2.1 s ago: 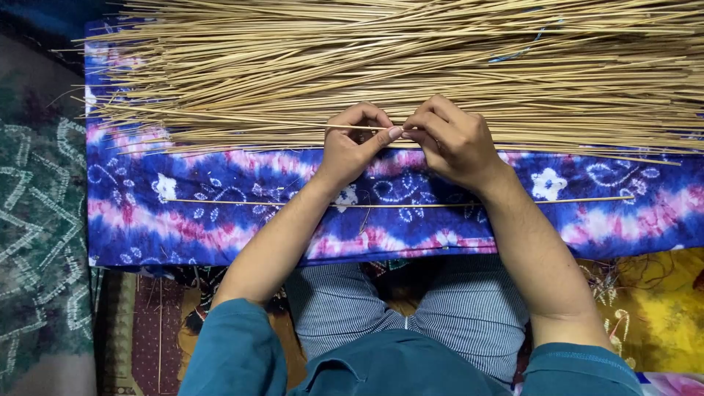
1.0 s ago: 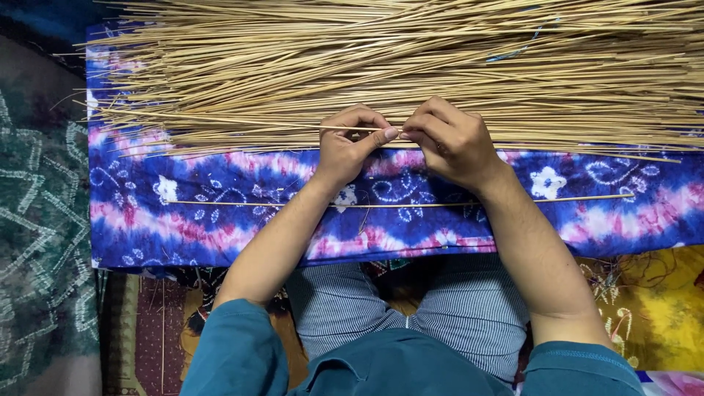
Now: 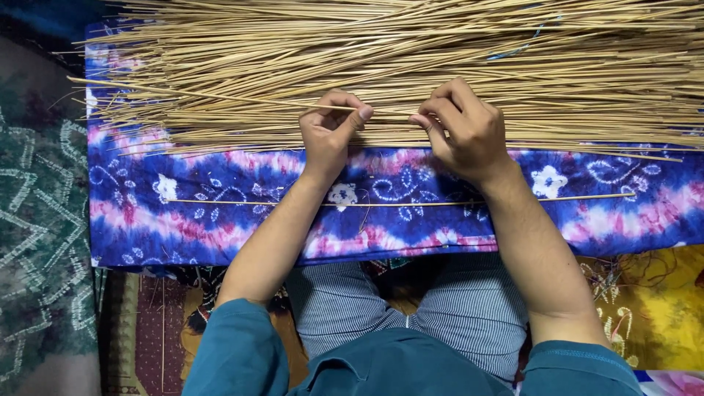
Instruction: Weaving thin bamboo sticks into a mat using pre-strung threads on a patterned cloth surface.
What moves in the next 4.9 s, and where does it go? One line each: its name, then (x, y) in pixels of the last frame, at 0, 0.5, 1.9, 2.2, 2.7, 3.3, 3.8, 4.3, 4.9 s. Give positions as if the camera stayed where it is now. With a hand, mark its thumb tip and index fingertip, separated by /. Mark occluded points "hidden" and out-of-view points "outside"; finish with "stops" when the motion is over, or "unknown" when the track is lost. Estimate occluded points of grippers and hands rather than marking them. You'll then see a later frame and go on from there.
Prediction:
thin bamboo stick: (354, 109) (364, 104) (373, 107) (384, 92) (394, 91) (424, 114) (428, 116) (430, 120) (429, 122)
left hand: (368, 108)/(363, 109) (367, 109)/(366, 105) (375, 115)/(376, 108) (340, 92)/(345, 86) (324, 86)/(338, 84) (380, 118)/(385, 110) (382, 120)/(384, 112) (382, 119)/(383, 119) (381, 119)/(379, 118)
right hand: (418, 108)/(423, 111) (422, 103)/(430, 106) (423, 105)/(428, 109) (441, 93)/(444, 100) (445, 89)/(448, 97) (416, 109)/(417, 106) (425, 108)/(416, 107) (423, 107)/(417, 110) (428, 119)/(419, 115)

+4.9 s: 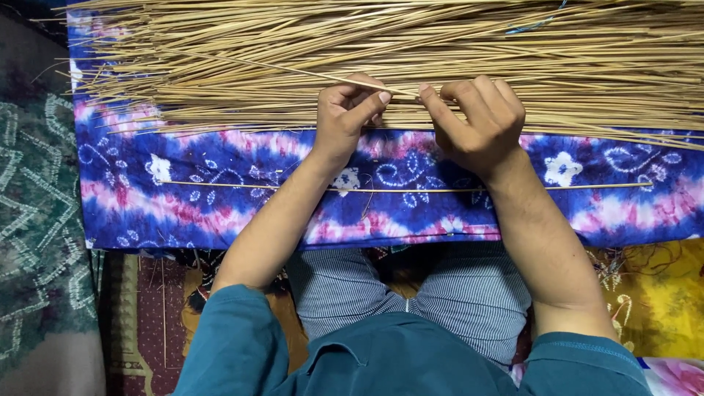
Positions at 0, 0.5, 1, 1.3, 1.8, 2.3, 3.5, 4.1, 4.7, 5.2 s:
thin bamboo stick: (440, 99) (436, 86) (437, 84) (461, 97) (462, 100) (462, 99) (465, 105) stops
left hand: (388, 95)/(386, 94) (374, 88)/(376, 86) (343, 71)/(350, 63) (374, 87)/(381, 84) (373, 89)/(381, 84) (369, 91)/(370, 77) (369, 87)/(370, 88) (371, 87)/(373, 87) stops
right hand: (440, 96)/(430, 91) (439, 77)/(438, 73) (445, 75)/(439, 73) (427, 85)/(435, 79) (427, 89)/(434, 85) (431, 87)/(436, 83) (429, 89)/(432, 85) (430, 88)/(435, 85) (429, 89)/(435, 85) (427, 93)/(433, 89)

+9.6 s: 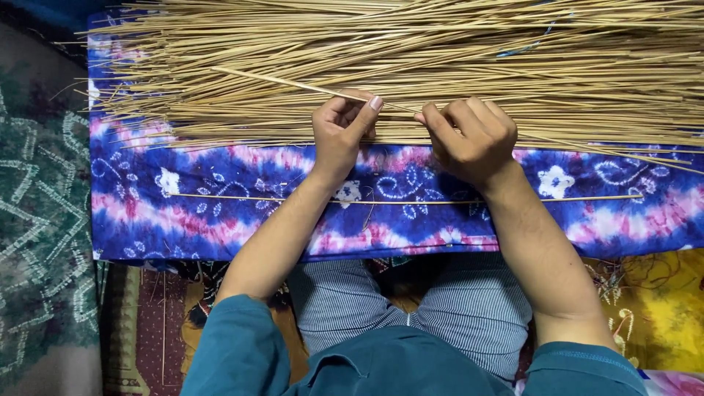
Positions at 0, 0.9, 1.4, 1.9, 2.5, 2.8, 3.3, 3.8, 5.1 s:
thin bamboo stick: (453, 120) (462, 118) (462, 121) (468, 134) (476, 139) (476, 142) (476, 143) (477, 144) (479, 130)
left hand: (377, 103)/(376, 100) (386, 102)/(386, 96) (383, 112)/(384, 111) (390, 135)/(397, 129) (394, 140)/(398, 136) (393, 146)/(398, 141) (397, 144)/(403, 139) (396, 146)/(404, 141) (398, 125)/(396, 122)
right hand: (433, 112)/(433, 110) (437, 107)/(440, 107) (432, 114)/(438, 109) (423, 131)/(430, 127) (422, 129)/(429, 131) (419, 130)/(424, 131) (420, 128)/(422, 128) (418, 132)/(421, 130) (427, 122)/(434, 119)

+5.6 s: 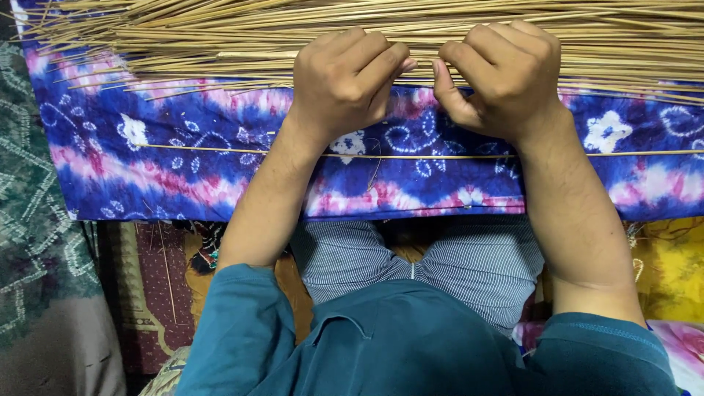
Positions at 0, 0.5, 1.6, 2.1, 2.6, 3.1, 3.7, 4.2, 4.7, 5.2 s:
thin bamboo stick: (517, 62) (518, 70) (519, 75) (523, 76) (523, 79) (523, 78) (522, 78) (522, 79) (523, 63) (525, 38)
left hand: (406, 48)/(401, 51) (398, 53)/(404, 54) (403, 55)/(402, 60) (397, 54)/(399, 59) (400, 56)/(400, 59) (400, 56)/(400, 59) (399, 57)/(398, 62) (400, 57)/(398, 65) (400, 50)/(389, 61) (397, 50)/(390, 56)
right hand: (442, 54)/(447, 52) (443, 67)/(442, 68) (447, 71)/(440, 69) (440, 73)/(435, 71) (443, 81)/(442, 87) (440, 80)/(434, 85) (439, 80)/(430, 82) (433, 88)/(433, 83) (438, 70)/(433, 50) (447, 36)/(443, 41)

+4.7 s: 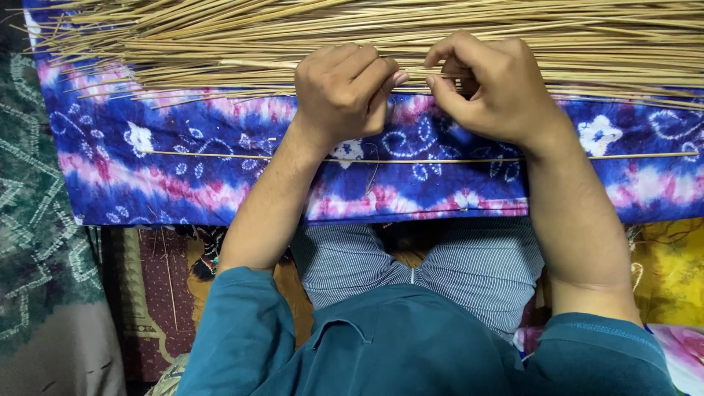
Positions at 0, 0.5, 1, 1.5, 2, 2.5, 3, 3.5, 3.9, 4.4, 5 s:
thin bamboo stick: (517, 76) (518, 52) (533, 29) (533, 40) (552, 16) (578, 23) (589, 25) (597, 21) (618, 23) (626, 24) (629, 21)
left hand: (400, 62)/(389, 72) (397, 62)/(390, 68) (399, 54)/(395, 61) (399, 53)/(400, 61) (358, 16)/(359, 20) (380, 37)/(378, 38) (369, 60)/(393, 51) (353, 24)/(351, 18) (346, 39)/(354, 39) (378, 52)/(376, 35) (385, 51)/(379, 48)
right hand: (437, 81)/(432, 63) (445, 49)/(441, 55) (446, 43)/(428, 52) (450, 47)/(432, 60) (524, 0)/(497, 6) (460, 26)/(449, 21) (418, 48)/(438, 44) (464, 17)/(475, 27) (469, 22)/(480, 24) (464, 20)/(474, 26) (463, 16)/(477, 25)

